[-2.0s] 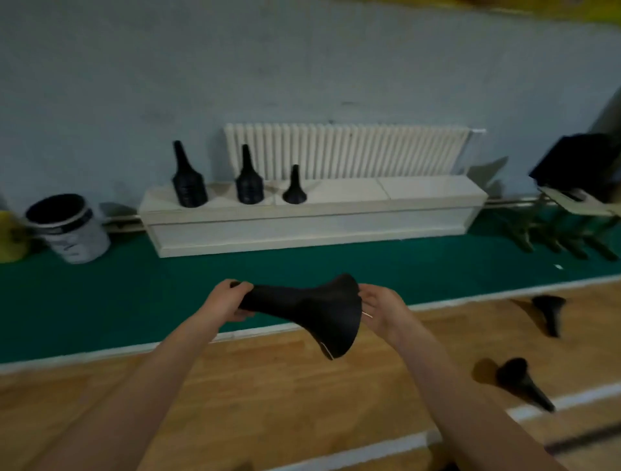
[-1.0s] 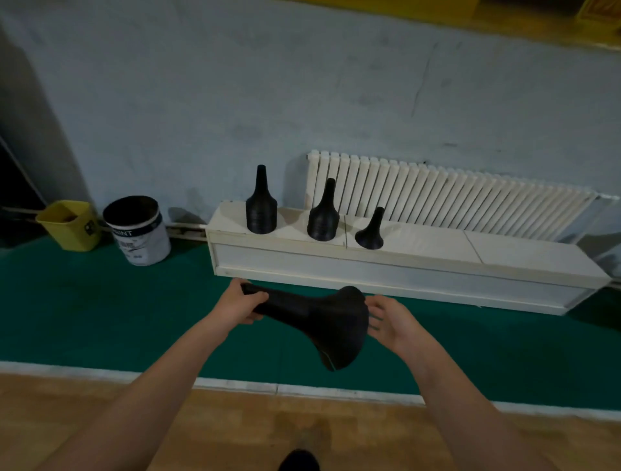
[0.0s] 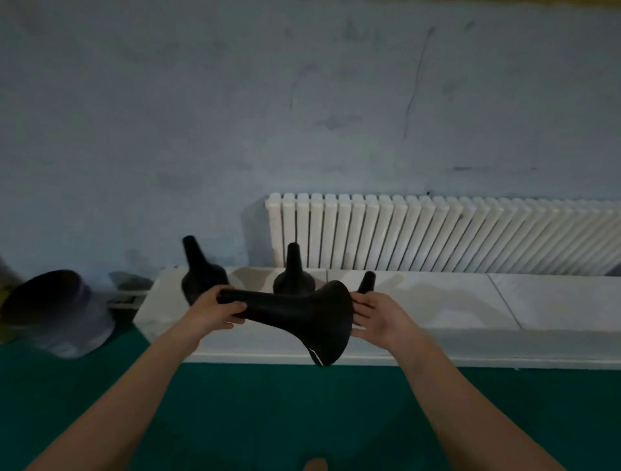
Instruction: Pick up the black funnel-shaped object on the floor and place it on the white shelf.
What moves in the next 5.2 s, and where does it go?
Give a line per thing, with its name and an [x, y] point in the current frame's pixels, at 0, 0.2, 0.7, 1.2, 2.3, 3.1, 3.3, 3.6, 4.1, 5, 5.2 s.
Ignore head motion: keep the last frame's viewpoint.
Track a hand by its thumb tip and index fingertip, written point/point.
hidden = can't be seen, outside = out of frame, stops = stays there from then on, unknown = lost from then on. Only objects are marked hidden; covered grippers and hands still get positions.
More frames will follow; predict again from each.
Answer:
black plastic funnel-shaped cone: [303, 316] [328, 260] [318, 202] [303, 212] [309, 230] hidden hidden hidden hidden hidden hidden
left hand: [245, 305]/[238, 292] [281, 250]/[277, 246] [290, 188]/[284, 178] [291, 200]/[284, 194] [293, 196]/[296, 196] [93, 392]/[101, 381] outside unknown
right hand: [357, 299]/[345, 298] [371, 255]/[364, 256] [342, 215]/[339, 218] [319, 229]/[320, 237] [321, 192]/[319, 195] [129, 300]/[128, 315] outside outside unknown

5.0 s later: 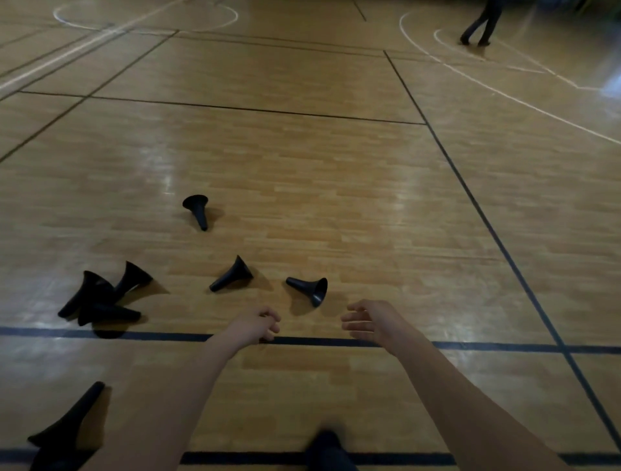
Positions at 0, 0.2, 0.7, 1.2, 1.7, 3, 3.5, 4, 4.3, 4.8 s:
black plastic funnel-shaped cone: [310, 289] [310, 289] [310, 289] [310, 289] [309, 286] [337, 202] [367, 164] [390, 183] [394, 273] outside
left hand: [272, 317]/[281, 320] [281, 267]/[289, 271] [280, 196]/[284, 199] [283, 194]/[284, 200] [287, 260]/[286, 261] [311, 160]/[310, 165] [337, 116]/[340, 118] [371, 123]/[375, 125] [406, 192]/[409, 197] outside
right hand: [355, 305]/[347, 310] [355, 263]/[346, 267] [344, 201]/[338, 207] [339, 209]/[337, 216] [317, 270]/[322, 273] [349, 180]/[360, 178] [379, 144]/[386, 137] [388, 164]/[402, 164] [378, 260]/[387, 252] outside

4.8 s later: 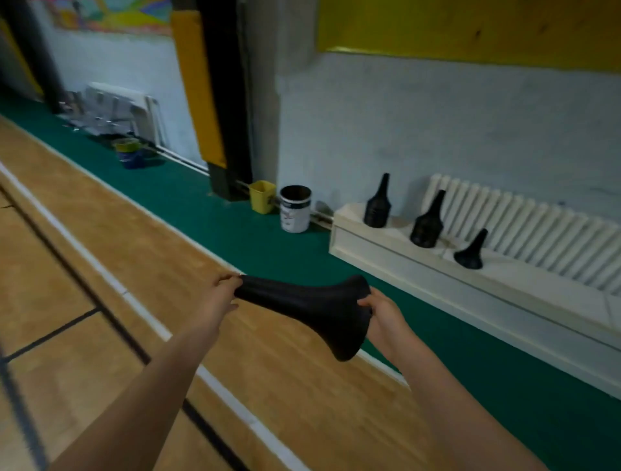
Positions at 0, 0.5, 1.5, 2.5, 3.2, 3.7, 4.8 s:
black plastic funnel-shaped cone: [318, 308] [381, 253] [437, 198] [448, 181] [438, 206] stops
left hand: [237, 280]/[237, 276] [331, 214]/[333, 215] [408, 169]/[408, 170] [442, 150]/[441, 149] [448, 178]/[453, 174] [456, 171]/[458, 172] [492, 148]/[497, 150]
right hand: [356, 302]/[353, 286] [409, 246]/[408, 241] [458, 185]/[457, 186] [463, 177]/[461, 180] [457, 196]/[457, 195] [476, 177]/[471, 179] [522, 155]/[519, 154]

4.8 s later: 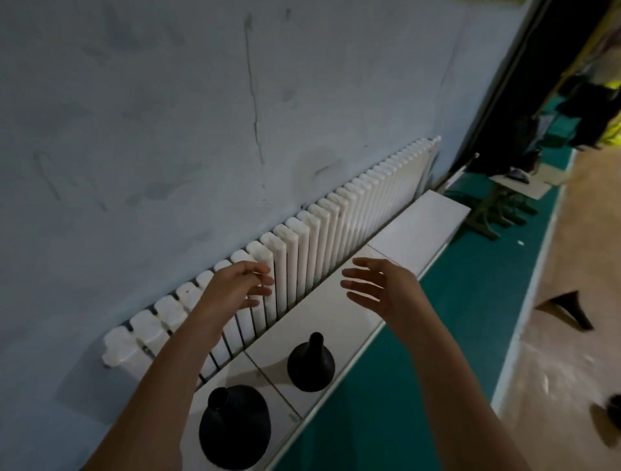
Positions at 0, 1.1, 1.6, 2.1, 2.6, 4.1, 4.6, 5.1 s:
left hand: [257, 277]/[271, 272] outside unknown

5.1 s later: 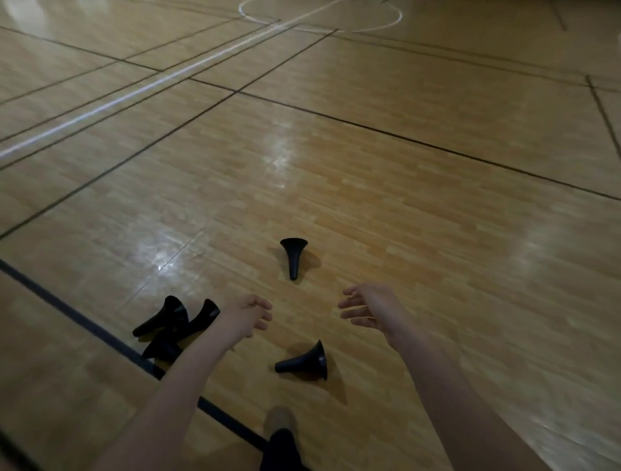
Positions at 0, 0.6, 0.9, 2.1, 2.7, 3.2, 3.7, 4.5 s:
black plastic funnel-shaped cone: [307, 362] [307, 362] [307, 362] [286, 305] [261, 234] [199, 229] [74, 399] hidden
left hand: [262, 304]/[272, 309] [260, 310]/[267, 314] [276, 341]/[278, 345] [244, 307]/[244, 302] [196, 228]/[196, 230] [92, 252]/[86, 252] outside unknown
right hand: [355, 289]/[343, 293] [329, 291]/[327, 293] [322, 329]/[328, 327] [296, 294]/[305, 283] [285, 204]/[293, 208] [224, 175]/[228, 192] [90, 321]/[80, 321] unknown

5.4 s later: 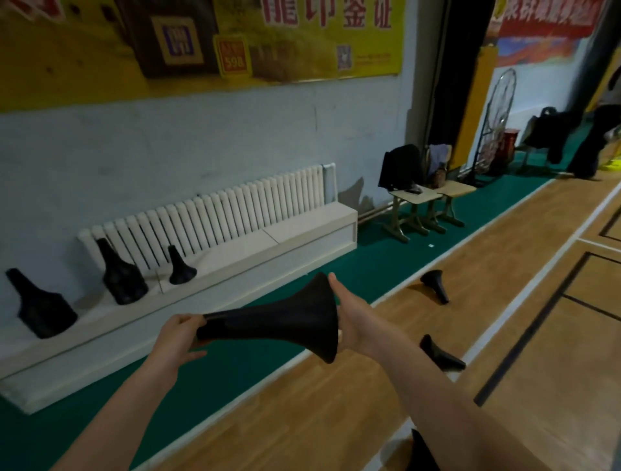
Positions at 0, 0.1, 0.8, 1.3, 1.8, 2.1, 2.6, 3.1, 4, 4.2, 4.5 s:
black plastic funnel-shaped cone: [288, 320] [279, 310] [152, 272] [94, 270] [109, 241] [116, 232] [118, 214] [144, 206] [159, 217] [162, 221] [165, 228]
left hand: [202, 319]/[201, 320] [193, 312]/[192, 313] [76, 282]/[76, 286] [23, 283]/[20, 287] [49, 248]/[47, 253] [63, 237]/[60, 243] [81, 214]/[81, 219] [113, 202]/[110, 204] [148, 209]/[147, 209] [154, 212]/[152, 212] [160, 218]/[158, 216]
right hand: [328, 274]/[320, 299] [317, 266]/[307, 286] [165, 233]/[171, 244] [106, 239]/[115, 240] [120, 215]/[131, 221] [125, 209]/[132, 214] [128, 198]/[134, 202] [154, 197]/[158, 199] [172, 221]/[170, 219] [175, 226]/[176, 224] [179, 233]/[179, 233]

